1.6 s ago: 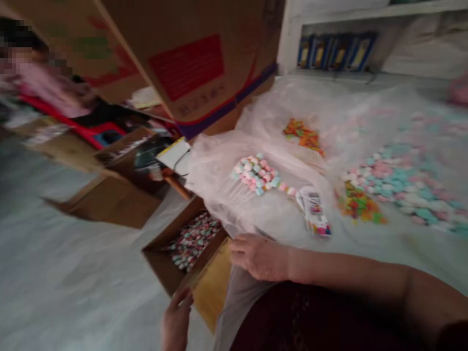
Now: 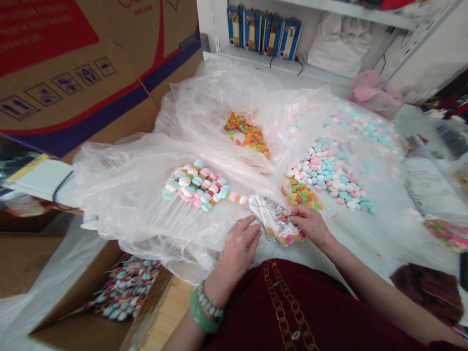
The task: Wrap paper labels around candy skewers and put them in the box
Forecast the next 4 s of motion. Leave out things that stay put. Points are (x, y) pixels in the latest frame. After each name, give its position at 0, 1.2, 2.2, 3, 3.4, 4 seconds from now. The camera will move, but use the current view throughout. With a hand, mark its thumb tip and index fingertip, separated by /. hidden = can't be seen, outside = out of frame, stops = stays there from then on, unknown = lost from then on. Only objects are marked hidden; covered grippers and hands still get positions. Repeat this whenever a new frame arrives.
marshmallow candy skewer: (238, 199) (241, 201) (229, 195) (228, 187) (241, 203) (236, 210)
clear printed candy wrapper: (262, 220) (214, 226) (214, 221) (218, 207) (196, 203) (193, 202)
stack of printed wrappers: (279, 222) (258, 213) stops
left hand: (258, 231)/(263, 231) (206, 205)/(208, 213) (199, 203)/(199, 196) (208, 203)/(213, 202) (183, 205)/(187, 201) (180, 201)/(187, 196)
right hand: (291, 218)/(292, 221) (256, 204)/(257, 208) (228, 219)/(239, 222) (234, 201)/(239, 210) (255, 214)/(251, 217) (257, 219)/(253, 219)

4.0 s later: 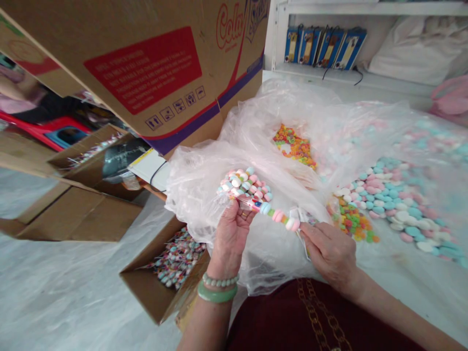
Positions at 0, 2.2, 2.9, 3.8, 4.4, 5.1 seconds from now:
marshmallow candy skewer: (282, 218) (253, 234) (256, 224) stops
clear printed candy wrapper: (246, 202) (225, 225) (225, 204) (232, 207) (234, 212) (233, 215)
left hand: (236, 199)/(242, 196) (238, 222)/(248, 222) (234, 206)/(236, 202) (241, 211)/(245, 211) (244, 213)/(247, 216) (236, 209)/(243, 207)
right hand: (305, 232)/(299, 231) (272, 243)/(282, 254) (275, 235)/(274, 243) (269, 239)/(271, 244) stops

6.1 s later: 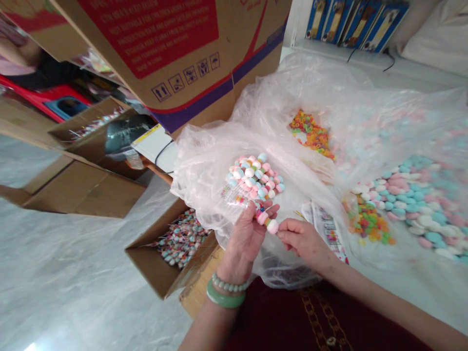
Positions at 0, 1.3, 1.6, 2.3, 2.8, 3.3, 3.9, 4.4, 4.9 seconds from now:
clear printed candy wrapper: (246, 204) (239, 198) (238, 199) (244, 200) (243, 201) stops
left hand: (253, 200)/(261, 200) (246, 196)/(256, 190) (246, 198)/(252, 195) (252, 198)/(255, 196) (250, 200)/(258, 200) (259, 202)/(264, 206) (248, 201)/(256, 199) stops
right hand: (279, 234)/(280, 242) (282, 227)/(281, 234) (281, 229)/(282, 238) (282, 227)/(283, 235) (286, 233)/(286, 235) (281, 230)/(284, 238) (285, 226)/(282, 231) (288, 232)/(282, 235) (288, 232)/(282, 235)

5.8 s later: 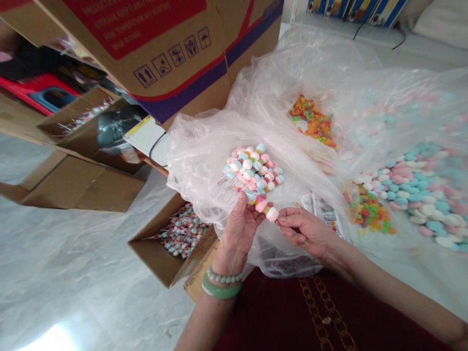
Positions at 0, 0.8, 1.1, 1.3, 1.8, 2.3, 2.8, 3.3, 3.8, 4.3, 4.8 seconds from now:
marshmallow candy skewer: (264, 208) (263, 209) (262, 211) (263, 209) (253, 200) (254, 207) (253, 208) (254, 204) (251, 207) (254, 204) (250, 208)
clear printed candy wrapper: (241, 193) (240, 194) (239, 195) (246, 197) (240, 193) (238, 194) (242, 194) (238, 194) (234, 198) (238, 194) (232, 196)
left hand: (244, 192)/(257, 192) (244, 190)/(253, 187) (251, 194)/(253, 191) (260, 197)/(265, 199) (257, 193)/(264, 196) (234, 188)/(245, 186) (241, 191)/(253, 190) (236, 191)/(245, 185) (234, 192)/(239, 198) (248, 196)/(256, 199) (234, 188)/(239, 186)
right hand: (278, 222)/(279, 225) (279, 220)/(277, 227) (281, 226)/(278, 232) (278, 221)/(274, 228) (276, 216)/(275, 225) (277, 229)/(278, 231) (272, 230)/(277, 230) (279, 225)/(278, 226) (278, 228)/(275, 228) (273, 224)/(274, 229) (271, 228)/(273, 232)

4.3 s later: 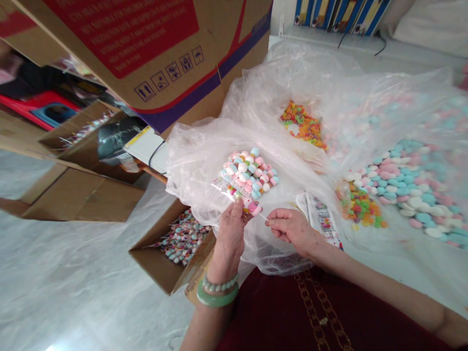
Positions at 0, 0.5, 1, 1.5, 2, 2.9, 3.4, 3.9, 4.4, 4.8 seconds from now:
left hand: (243, 197)/(251, 200) (230, 190)/(235, 188) (229, 193)/(230, 194) (240, 196)/(244, 196) (236, 197)/(234, 200) (242, 195)/(248, 195) (244, 196)/(246, 196) (231, 193)/(238, 191) (238, 194)/(245, 195) (238, 195)/(250, 196)
right hand: (267, 223)/(269, 227) (266, 226)/(268, 231) (273, 226)/(271, 226) (269, 223)/(270, 226) (270, 221)/(271, 225) (265, 226)/(266, 225) (266, 220)/(265, 222) (268, 224)/(267, 231) (267, 220)/(268, 228) (262, 231)/(267, 241)

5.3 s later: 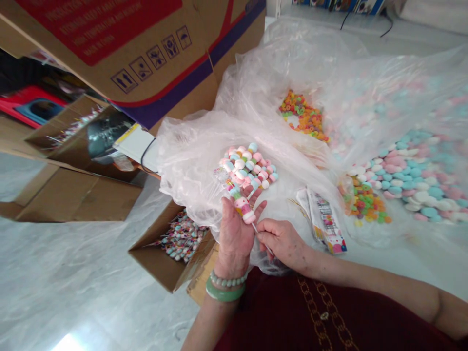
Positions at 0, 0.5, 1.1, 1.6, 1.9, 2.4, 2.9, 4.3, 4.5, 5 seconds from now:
clear printed candy wrapper: (235, 193) (225, 192) (228, 191) (229, 190) (228, 194) (224, 197) (224, 196) (227, 203) stops
left hand: (226, 195)/(241, 186) (232, 194)/(234, 189) (237, 193)/(240, 194) (233, 193)/(239, 188) (246, 196)/(246, 196) (235, 194)/(244, 195) (232, 192)/(240, 189) (230, 195)/(238, 195) (223, 194)/(228, 192) (225, 192)/(234, 191)
right hand: (260, 235)/(262, 247) (267, 226)/(268, 232) (265, 226)/(265, 232) (265, 229)/(265, 229) (266, 220)/(266, 224) (270, 220)/(269, 229) (265, 228)/(265, 231) (267, 235)/(264, 237) (266, 232)/(264, 235) (268, 223)/(269, 234)

